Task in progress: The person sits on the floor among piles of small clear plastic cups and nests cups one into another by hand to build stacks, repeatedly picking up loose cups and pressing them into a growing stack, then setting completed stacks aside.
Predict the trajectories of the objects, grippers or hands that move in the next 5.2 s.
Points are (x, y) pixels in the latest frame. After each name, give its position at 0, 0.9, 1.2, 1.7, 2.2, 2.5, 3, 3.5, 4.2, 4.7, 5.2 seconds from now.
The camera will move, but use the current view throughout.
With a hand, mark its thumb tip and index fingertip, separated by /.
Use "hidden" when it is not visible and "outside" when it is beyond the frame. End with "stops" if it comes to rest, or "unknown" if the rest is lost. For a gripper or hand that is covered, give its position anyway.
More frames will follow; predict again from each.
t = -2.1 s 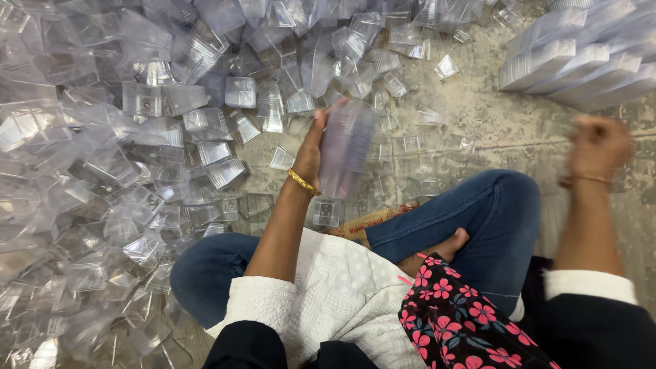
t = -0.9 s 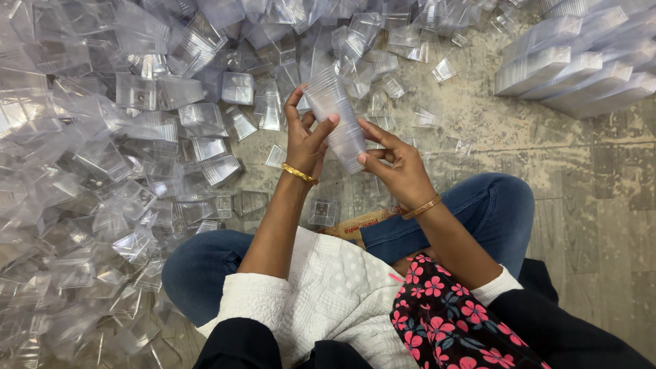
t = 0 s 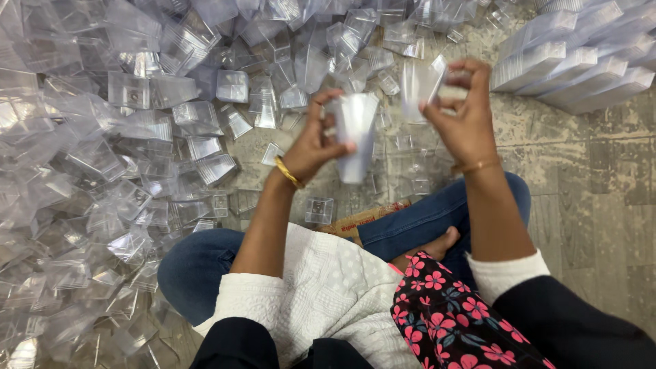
stack of clear plastic cups: (355, 136) (326, 107) (328, 106) (318, 102) (300, 121) (350, 152) (291, 121) (324, 154) (319, 140) (403, 153) (505, 73)
clear plastic cup: hidden hidden hidden hidden hidden hidden (319, 199) (391, 126) hidden hidden hidden
left hand: (354, 150)/(335, 94) (332, 126)/(291, 70) (337, 130)/(294, 70) (328, 120)/(276, 68) (271, 88)/(291, 79) (334, 116)/(358, 121) (266, 96)/(302, 93) (303, 111)/(330, 113) (285, 103)/(315, 104) (328, 127)/(354, 130) (293, 129)/(317, 133)
right hand: (421, 105)/(452, 64) (341, 157)/(373, 104) (345, 149)/(348, 148) (359, 152)/(363, 148) (369, 146)/(379, 134) (390, 105)/(384, 85) (324, 219)/(333, 182) (399, 114)/(409, 109) (348, 173)/(345, 153) (396, 158)/(409, 124) (474, 72)/(547, 97)

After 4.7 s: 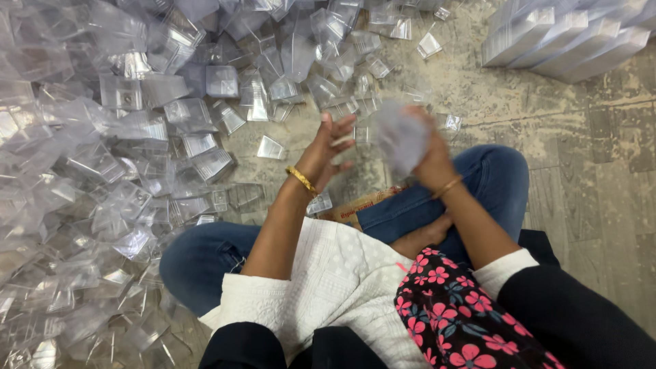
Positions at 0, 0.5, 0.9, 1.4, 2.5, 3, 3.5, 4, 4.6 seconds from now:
stack of clear plastic cups: (400, 138) (500, 50) hidden hidden hidden hidden hidden hidden hidden
left hand: (322, 117)/(350, 119) (288, 123)/(313, 125) (276, 142)/(301, 146) (258, 149)/(282, 153) (231, 150)/(252, 151) (234, 145)/(251, 145) (159, 19)/outside (260, 67)/(243, 32) (276, 81)/(276, 23)
right hand: (393, 144)/(404, 108) (469, 51)/(546, 70) (553, 21)/(623, 63) (528, 121)/(544, 116) (486, 8)/(563, 16) unknown

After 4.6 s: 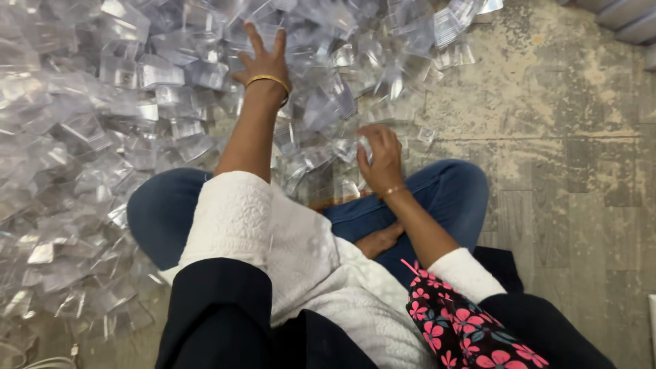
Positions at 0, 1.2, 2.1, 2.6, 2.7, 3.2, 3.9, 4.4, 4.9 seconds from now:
stack of clear plastic cups: hidden hidden (306, 139) (310, 145) (312, 148) (326, 153) (313, 150) (320, 156) (317, 152)
left hand: (277, 81)/(282, 27) (317, 137)/(299, 105) (312, 130)/(301, 124) (318, 140)/(310, 136) (323, 143)/(316, 135) (329, 140)/(327, 125) (307, 121)/(320, 128) (320, 130)/(333, 135) (314, 125)/(319, 114)
right hand: (363, 145)/(362, 129) (371, 146)/(369, 139) (385, 128)/(388, 119) (385, 129)/(388, 121) (385, 128)/(386, 120) (350, 139)/(348, 136) (390, 118)/(388, 113) (349, 149)/(340, 142) (348, 151)/(342, 141)

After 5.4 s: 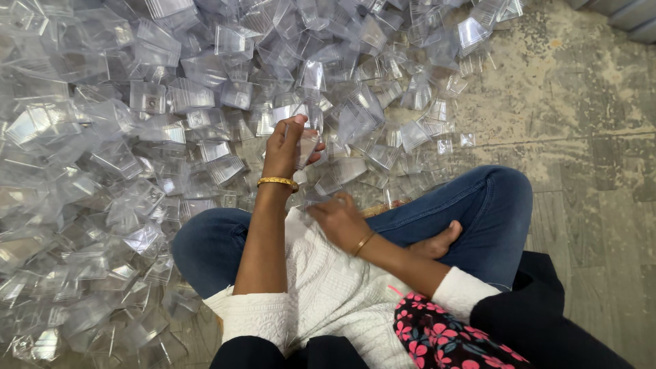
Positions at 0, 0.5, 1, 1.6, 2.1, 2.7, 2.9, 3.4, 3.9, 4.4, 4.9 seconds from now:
stack of clear plastic cups: (305, 147) (299, 136) (299, 131) (297, 133) (292, 130) (342, 140) (340, 145) (329, 150) (356, 167) (360, 180) (348, 171)
left hand: (299, 117)/(306, 119) (285, 110)/(291, 110) (280, 106)/(290, 104) (279, 105)/(290, 103) (274, 102)/(285, 100) (336, 126)/(333, 111) (336, 118)/(339, 117) (333, 124)/(329, 131) (362, 156)/(365, 145) (366, 172)/(371, 141) (353, 159)/(358, 135)
right hand: (324, 215)/(314, 208) (330, 159)/(329, 157) (332, 201)/(328, 196) (348, 193)/(341, 185) (300, 206)/(287, 200) (359, 126)/(360, 125) (366, 130)/(352, 127) (380, 173)/(380, 157) (404, 163)/(397, 157) (389, 157)/(385, 153) (469, 110)/(468, 110)

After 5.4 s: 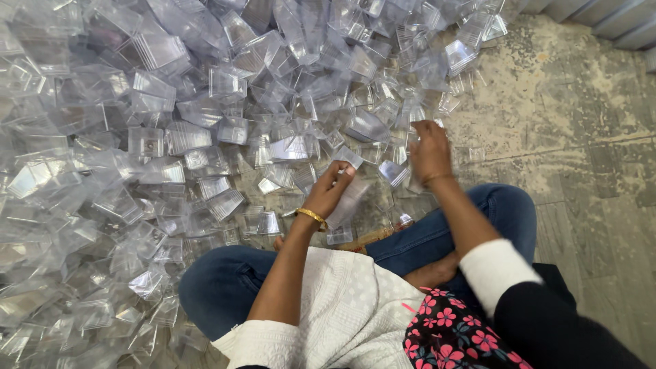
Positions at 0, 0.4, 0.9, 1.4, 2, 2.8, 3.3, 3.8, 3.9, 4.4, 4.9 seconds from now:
stack of clear plastic cups: (347, 200) (350, 199) (354, 201) (349, 200) (353, 204) (343, 189) (340, 173) (336, 163) (334, 159) (318, 157) (325, 157)
clear plastic cup: hidden (445, 133) (445, 133) (397, 144) hidden hidden hidden hidden hidden hidden hidden
left hand: (351, 174)/(351, 173) (356, 181)/(353, 157) (355, 181)/(356, 160) (355, 176)/(354, 156) (357, 182)/(358, 165) (326, 155)/(344, 144) (312, 149)/(320, 128) (300, 147)/(309, 130) (302, 148)/(306, 130) (320, 152)/(277, 129) (323, 154)/(282, 130)
right hand: (414, 146)/(411, 131) (377, 174)/(368, 167) (381, 170)/(379, 167) (414, 149)/(410, 141) (392, 165)/(386, 162) (390, 166)/(379, 146) (353, 210)/(346, 191) (347, 204)/(360, 172) (347, 201)/(360, 170) (351, 200)/(353, 164) (354, 198)/(353, 160)

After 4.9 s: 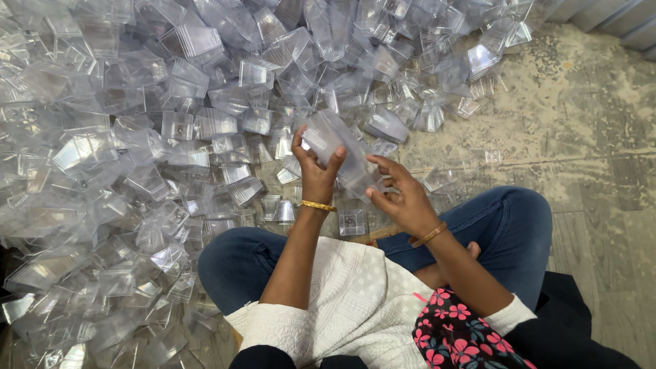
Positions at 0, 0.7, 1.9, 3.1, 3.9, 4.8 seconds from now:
stack of clear plastic cups: (341, 154) (353, 156) (358, 178) (351, 190) (311, 167) (331, 185)
left hand: (340, 150)/(302, 126) (347, 162)/(318, 129) (330, 151)/(352, 131) (344, 153)/(359, 147) (285, 141)/(297, 128) (323, 149)/(337, 141)
right hand: (368, 195)/(369, 158) (368, 199)/(377, 151) (397, 139)/(409, 102) (414, 151)/(412, 150) (368, 210)/(358, 204) (366, 119)/(362, 117)

